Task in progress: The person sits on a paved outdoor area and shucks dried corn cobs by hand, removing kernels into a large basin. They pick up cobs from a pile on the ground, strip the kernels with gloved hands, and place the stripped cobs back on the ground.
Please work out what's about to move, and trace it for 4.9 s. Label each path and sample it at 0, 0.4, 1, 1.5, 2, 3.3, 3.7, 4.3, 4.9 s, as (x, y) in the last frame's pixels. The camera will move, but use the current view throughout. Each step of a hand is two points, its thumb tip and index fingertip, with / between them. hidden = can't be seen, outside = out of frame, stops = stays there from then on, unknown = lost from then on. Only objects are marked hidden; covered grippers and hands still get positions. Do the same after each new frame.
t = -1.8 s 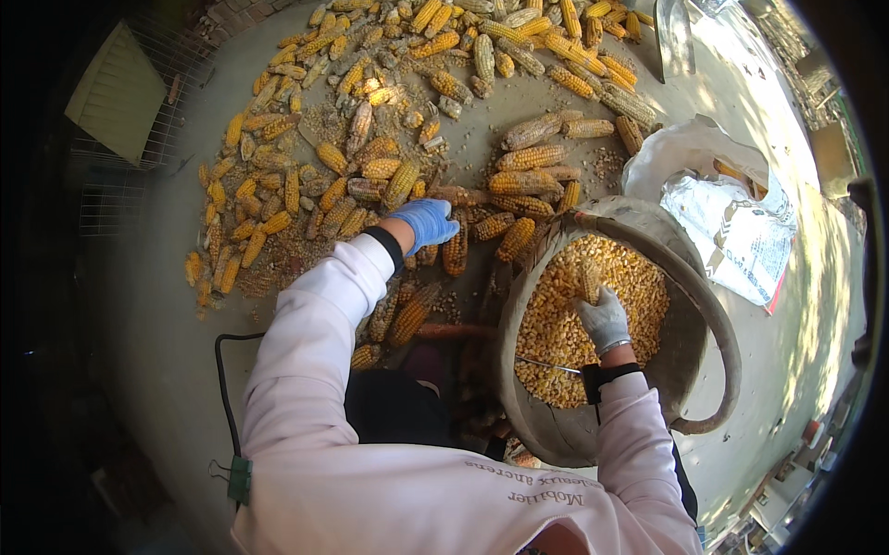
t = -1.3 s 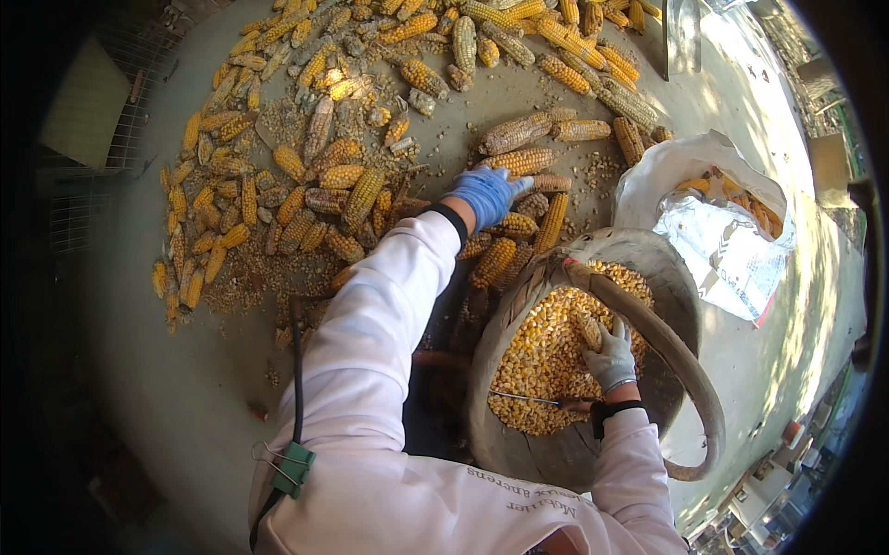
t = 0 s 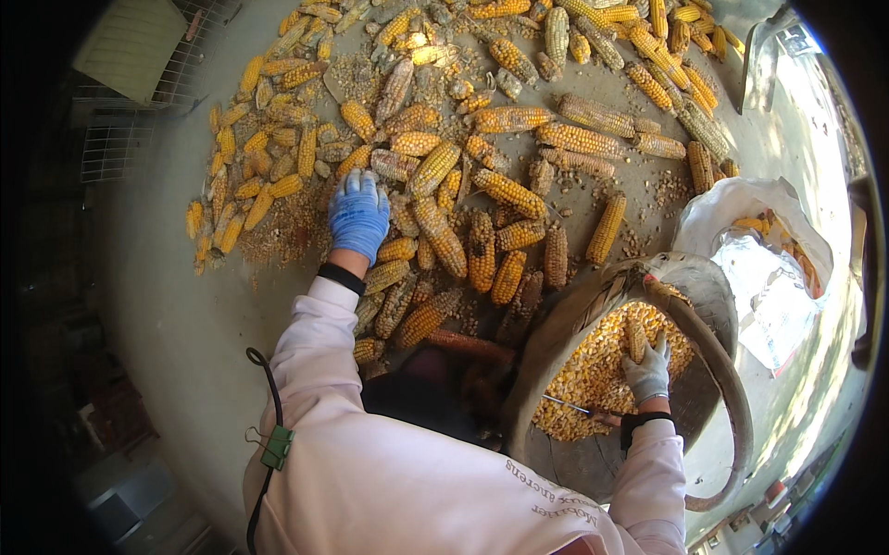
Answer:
pale stripped corn cob: (636, 341) (640, 342) (637, 340) (631, 339) (703, 505) (713, 426) (718, 445) (708, 438) (726, 467)
short yellow corn ear with reddish core: (521, 234) (521, 234) (521, 234) (548, 254) outside (643, 508) (645, 529) (642, 505) (644, 552)
left hand: (396, 189)/(379, 169) (543, 275)/(557, 253) (514, 188)/(500, 174) (540, 264)/(538, 241) (607, 505)/(645, 462) (630, 479)/(635, 445) (630, 501)/(638, 469) (617, 476)/(622, 431) (636, 502)/(638, 480)
right hand: (625, 360)/(640, 333) (627, 361)/(641, 333) (626, 360)/(640, 334) (619, 360)/(636, 331) (661, 519)/(680, 481) (677, 429)/(677, 412) (696, 440)/(691, 426) (685, 432)/(678, 422) (710, 470)/(687, 444)

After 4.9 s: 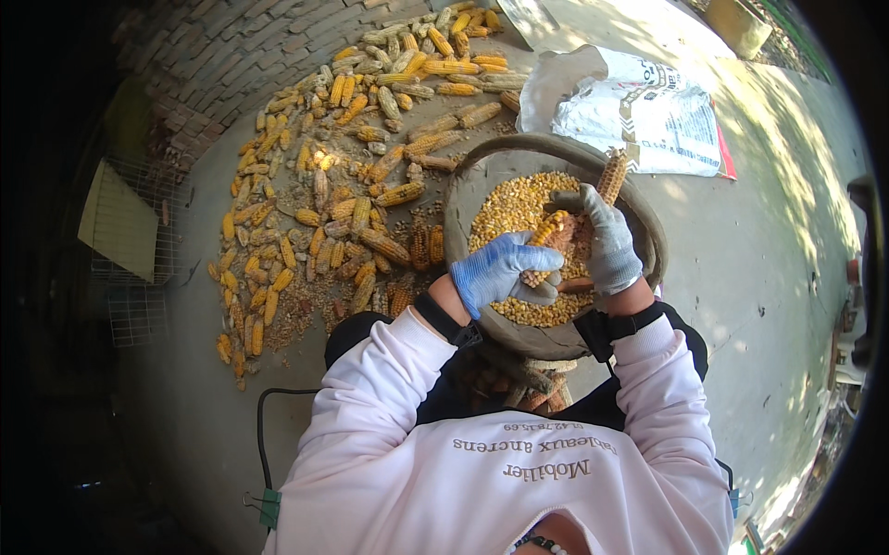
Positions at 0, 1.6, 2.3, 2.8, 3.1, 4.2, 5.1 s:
pale stripped corn cob: (610, 183) (587, 191) (596, 178) (593, 180) (592, 191) (594, 197) (589, 186)
short yellow corn ear with reddish core: (550, 239) (550, 240) (547, 220) (549, 226) (547, 240) (537, 215) (548, 243)
left hand: (556, 254)/(559, 252) (566, 269)/(551, 249) (540, 247)/(525, 217) (544, 261)/(526, 218) (557, 270)/(547, 243) (539, 227)/(536, 214) (564, 273)/(555, 264)
right hand: (587, 190)/(562, 201) (555, 203)/(556, 196) (567, 190)/(557, 184) (564, 192)/(557, 187) (557, 199)/(551, 199) (567, 210)/(564, 206) (558, 191)/(555, 199)

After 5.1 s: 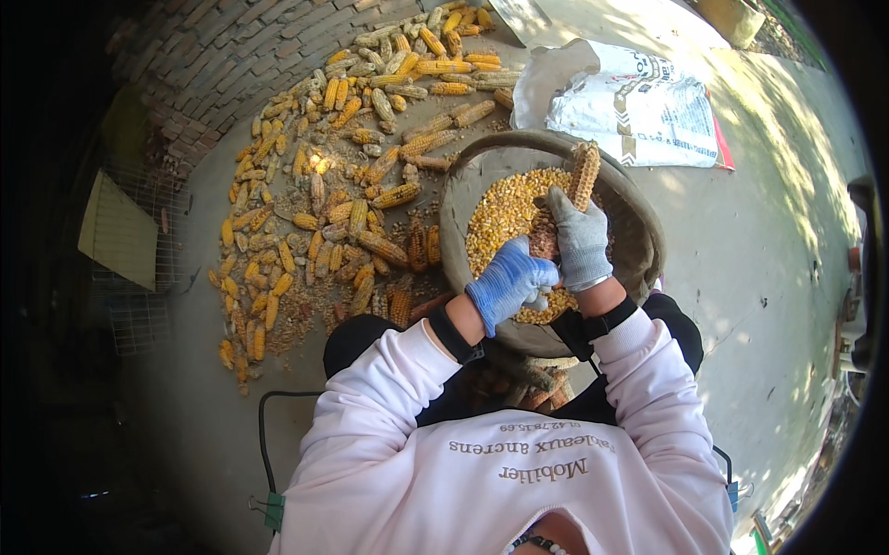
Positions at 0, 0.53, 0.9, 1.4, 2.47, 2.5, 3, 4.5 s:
pale stripped corn cob: (583, 180) (586, 183) (578, 190) (575, 194) (598, 182) (595, 182) (603, 178) (547, 262)
left hand: (560, 270)/(551, 261) (558, 275)/(558, 280) (565, 258)/(545, 233) (557, 259)/(535, 239) (522, 209)/(546, 233) (521, 207)/(544, 232) (524, 220)/(529, 250) (398, 378)/(397, 386)
right hand: (552, 187)/(549, 195) (552, 200)/(543, 197) (556, 204)/(553, 191) (547, 203)/(554, 193) (563, 195)/(551, 191) (561, 197)/(548, 192) (576, 190)/(570, 190) (542, 287)/(552, 278)

